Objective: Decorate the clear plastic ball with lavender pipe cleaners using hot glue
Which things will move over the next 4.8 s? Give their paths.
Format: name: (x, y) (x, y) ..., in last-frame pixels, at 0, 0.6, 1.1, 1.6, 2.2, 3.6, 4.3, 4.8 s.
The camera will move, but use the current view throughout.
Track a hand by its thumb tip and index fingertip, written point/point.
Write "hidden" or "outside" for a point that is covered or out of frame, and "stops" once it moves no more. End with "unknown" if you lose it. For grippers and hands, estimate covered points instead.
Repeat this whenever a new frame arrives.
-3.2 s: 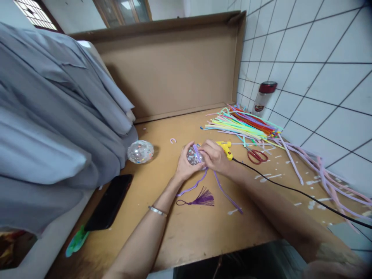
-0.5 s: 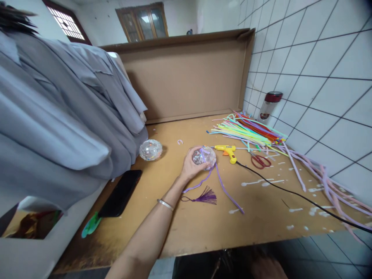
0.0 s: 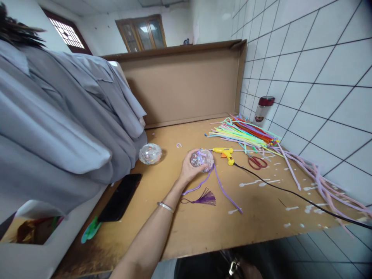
right hand: (232, 272)/(224, 258) outside/(239, 269) outside outside (206, 155)/(203, 150) (206, 157)/(200, 151) (202, 170)/(203, 147) (200, 169)/(204, 148)

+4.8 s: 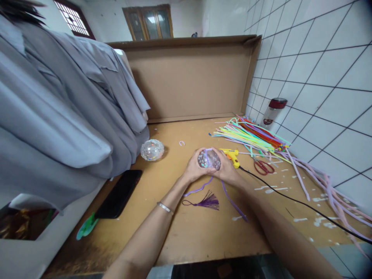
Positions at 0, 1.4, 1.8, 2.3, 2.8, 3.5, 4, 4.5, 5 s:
yellow hot glue gun: (232, 155) (232, 155) (232, 155) (232, 155) (229, 153) (233, 141) (235, 142) (224, 146) (223, 146)
left hand: (215, 170)/(206, 150) (220, 178)/(211, 153) (220, 178)/(212, 153) (215, 169)/(204, 149) (212, 166)/(199, 148) stops
right hand: (204, 170)/(209, 149) (214, 166)/(213, 155) (211, 164)/(212, 155) (220, 153)/(222, 147) (229, 158)/(237, 157) (236, 150)/(237, 147) (232, 148)/(237, 149) (229, 153)/(232, 149) (228, 154)/(230, 150)

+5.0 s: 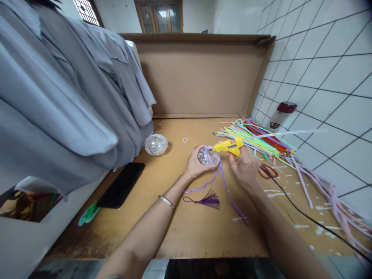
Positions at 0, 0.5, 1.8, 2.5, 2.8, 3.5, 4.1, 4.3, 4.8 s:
yellow hot glue gun: (230, 146) (229, 146) (230, 146) (230, 146) (233, 149) (240, 156) stops
right hand: (233, 154)/(235, 151) (233, 155)/(235, 150) (234, 154)/(236, 152) (230, 150)/(236, 148) (231, 151)/(239, 152) (213, 155)/(211, 149) (213, 154)/(210, 153) stops

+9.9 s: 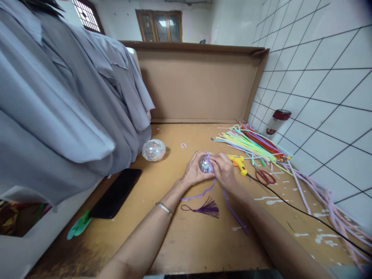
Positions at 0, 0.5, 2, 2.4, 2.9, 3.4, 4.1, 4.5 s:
yellow hot glue gun: (239, 162) (239, 162) (229, 157) (234, 158) (231, 145) (223, 145) stops
left hand: (216, 174)/(208, 155) (216, 175)/(209, 155) (210, 165)/(201, 151) (208, 164)/(199, 150) (207, 163)/(198, 150) (209, 164)/(200, 150) stops
right hand: (212, 160)/(206, 160) (212, 160)/(206, 160) (232, 152)/(234, 152) (232, 162)/(240, 163) (231, 151)/(238, 146) (224, 152)/(228, 147) stops

